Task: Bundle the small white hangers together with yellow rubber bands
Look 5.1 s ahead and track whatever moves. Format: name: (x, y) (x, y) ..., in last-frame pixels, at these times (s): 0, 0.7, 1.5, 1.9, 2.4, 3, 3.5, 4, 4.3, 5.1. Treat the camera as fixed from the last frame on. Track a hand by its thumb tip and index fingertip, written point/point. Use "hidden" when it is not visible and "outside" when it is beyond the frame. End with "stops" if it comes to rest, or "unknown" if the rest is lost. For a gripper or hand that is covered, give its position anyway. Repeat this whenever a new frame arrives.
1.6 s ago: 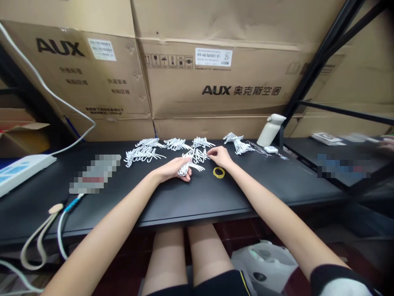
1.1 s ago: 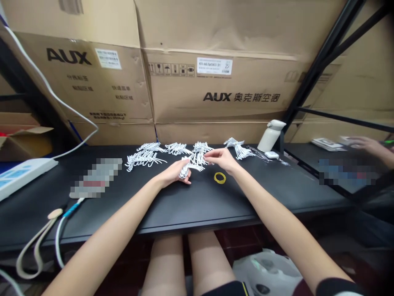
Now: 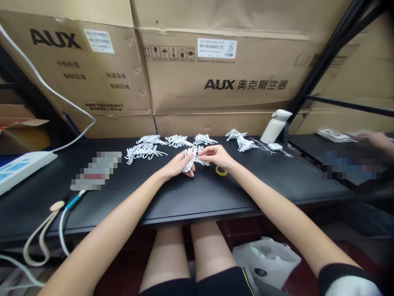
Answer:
small white hanger: hidden hidden hidden hidden hidden (206, 153) (215, 153) (201, 152) (197, 157) hidden
right hand: (198, 159)/(199, 157) (198, 160)/(198, 158) (195, 161)/(195, 165) (195, 162)/(197, 166) (202, 152)/(201, 155) (212, 155)/(210, 156) (221, 156)/(220, 156) (207, 157)/(207, 157) (202, 160)/(201, 162) (201, 162)/(200, 162)

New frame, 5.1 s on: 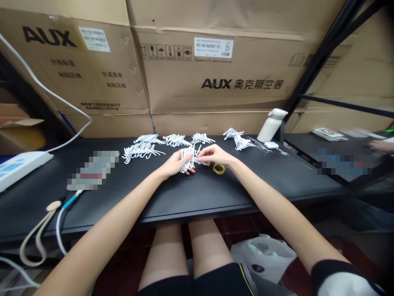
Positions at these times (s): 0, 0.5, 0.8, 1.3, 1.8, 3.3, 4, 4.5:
small white hanger: hidden hidden hidden hidden hidden hidden (200, 151) (216, 148)
left hand: (195, 154)/(193, 157) (195, 154)/(194, 159) (195, 154)/(195, 159) (197, 157)/(197, 162) (198, 157)/(200, 163) (194, 152)/(195, 156) (193, 152)/(190, 157) (192, 152)/(190, 157)
right hand: (198, 161)/(197, 161) (195, 161)/(194, 162) (194, 163)/(194, 162) (193, 162)/(194, 163) (192, 161)/(192, 164) (194, 157)/(197, 161) (203, 153)/(202, 154) (222, 149)/(219, 150)

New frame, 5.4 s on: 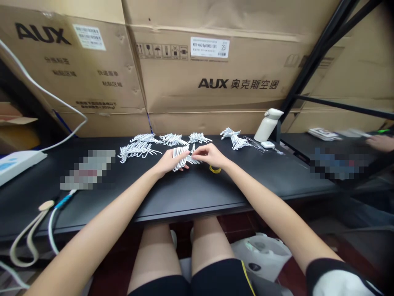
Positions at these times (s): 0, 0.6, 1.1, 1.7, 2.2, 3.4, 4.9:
right hand: (192, 158)/(192, 160) (195, 153)/(196, 158) (194, 155)/(198, 160) (197, 150)/(203, 159) (198, 154)/(199, 161) (205, 154)/(203, 153) (196, 157)/(192, 157)

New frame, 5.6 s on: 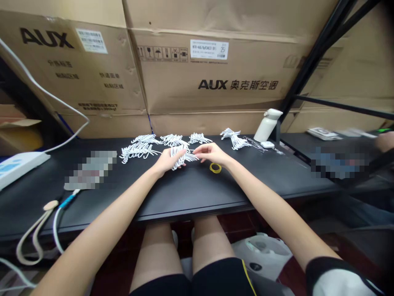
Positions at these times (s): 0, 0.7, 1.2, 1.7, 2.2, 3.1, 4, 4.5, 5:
right hand: (195, 157)/(193, 154) (192, 161)/(192, 166) (198, 149)/(196, 153) (198, 154)/(194, 144) (196, 157)/(196, 155) (196, 152)/(195, 153) (195, 157)/(194, 157) stops

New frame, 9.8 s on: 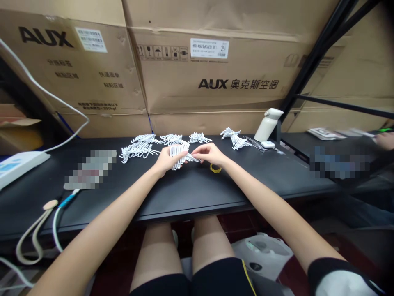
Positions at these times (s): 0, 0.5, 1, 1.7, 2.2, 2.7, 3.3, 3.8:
yellow rubber band: hidden hidden hidden hidden (215, 167) (214, 166) (207, 161) (203, 147)
left hand: (189, 153)/(186, 149) (190, 154)/(187, 151) (191, 156)/(189, 153) (193, 161)/(190, 156) (192, 158)/(188, 154) stops
right hand: (193, 157)/(191, 157) (192, 157)/(191, 156) (192, 158)/(192, 159) (192, 158)/(191, 160) (211, 161)/(212, 160) (216, 164)/(214, 164) (209, 158)/(209, 158) (203, 145)/(202, 142)

